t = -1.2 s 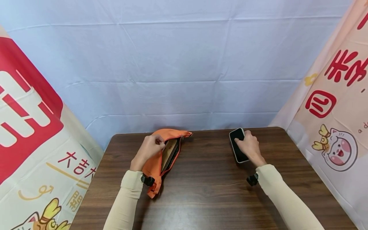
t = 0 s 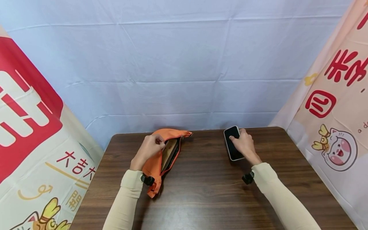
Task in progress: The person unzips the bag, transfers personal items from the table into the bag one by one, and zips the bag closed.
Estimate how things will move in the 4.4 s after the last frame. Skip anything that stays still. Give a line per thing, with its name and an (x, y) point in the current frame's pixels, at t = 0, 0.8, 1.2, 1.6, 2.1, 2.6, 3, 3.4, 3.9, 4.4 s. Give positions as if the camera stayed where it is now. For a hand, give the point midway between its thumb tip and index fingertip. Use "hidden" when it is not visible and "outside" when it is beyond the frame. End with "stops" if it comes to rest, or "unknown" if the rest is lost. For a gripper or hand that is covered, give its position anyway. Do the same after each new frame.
black smartphone in light case: (234, 143) (230, 143) (228, 143) (225, 144) (223, 144) (221, 144) (216, 144) (212, 145) (206, 147) (200, 149)
right hand: (239, 133) (234, 133) (232, 134) (230, 134) (228, 135) (224, 134) (220, 135) (216, 136) (209, 138) (203, 140)

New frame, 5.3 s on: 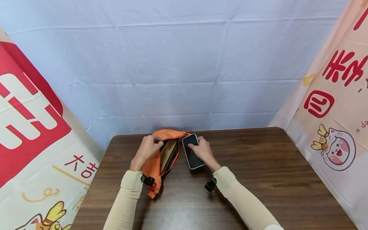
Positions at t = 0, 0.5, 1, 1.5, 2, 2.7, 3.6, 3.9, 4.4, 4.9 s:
black smartphone in light case: (193, 151) (190, 152) (187, 153) (184, 153) (180, 154) (174, 153) (170, 152) (168, 151) (167, 151) (165, 151)
right hand: (196, 143) (193, 144) (190, 145) (187, 145) (185, 145) (181, 145) (178, 145) (176, 145) (175, 145) (173, 144)

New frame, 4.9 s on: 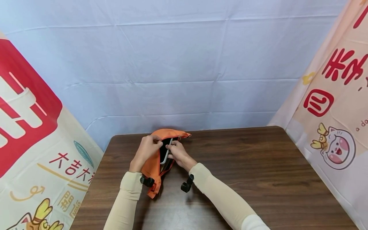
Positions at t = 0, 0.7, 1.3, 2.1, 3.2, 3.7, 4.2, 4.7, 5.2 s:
left hand: (166, 141) (167, 141) (167, 141) (167, 142) (170, 146) (165, 151) (150, 159) (148, 168) (151, 171)
right hand: (173, 144) (173, 144) (169, 146) (167, 150) (178, 145) (189, 135) (190, 132) (186, 133) (187, 138)

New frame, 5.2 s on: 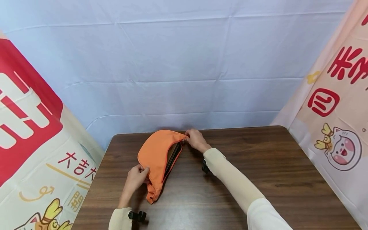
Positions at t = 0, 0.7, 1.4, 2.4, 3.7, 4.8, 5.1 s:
orange zippered waist bag: (160, 158) (166, 154) (183, 150) (191, 151) stops
left hand: (152, 170) (152, 164) (165, 150) (176, 146) (224, 164) (220, 162) (221, 162)
right hand: (189, 137) (199, 139) (219, 151) (227, 159) stops

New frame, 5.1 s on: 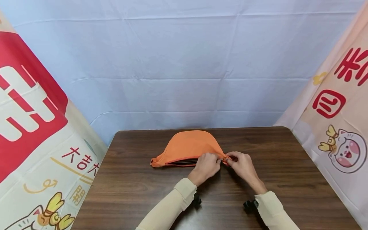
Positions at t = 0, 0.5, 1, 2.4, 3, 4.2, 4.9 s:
left hand: (223, 161) (218, 162) (215, 162) (202, 161) (199, 161) (182, 162) (173, 163)

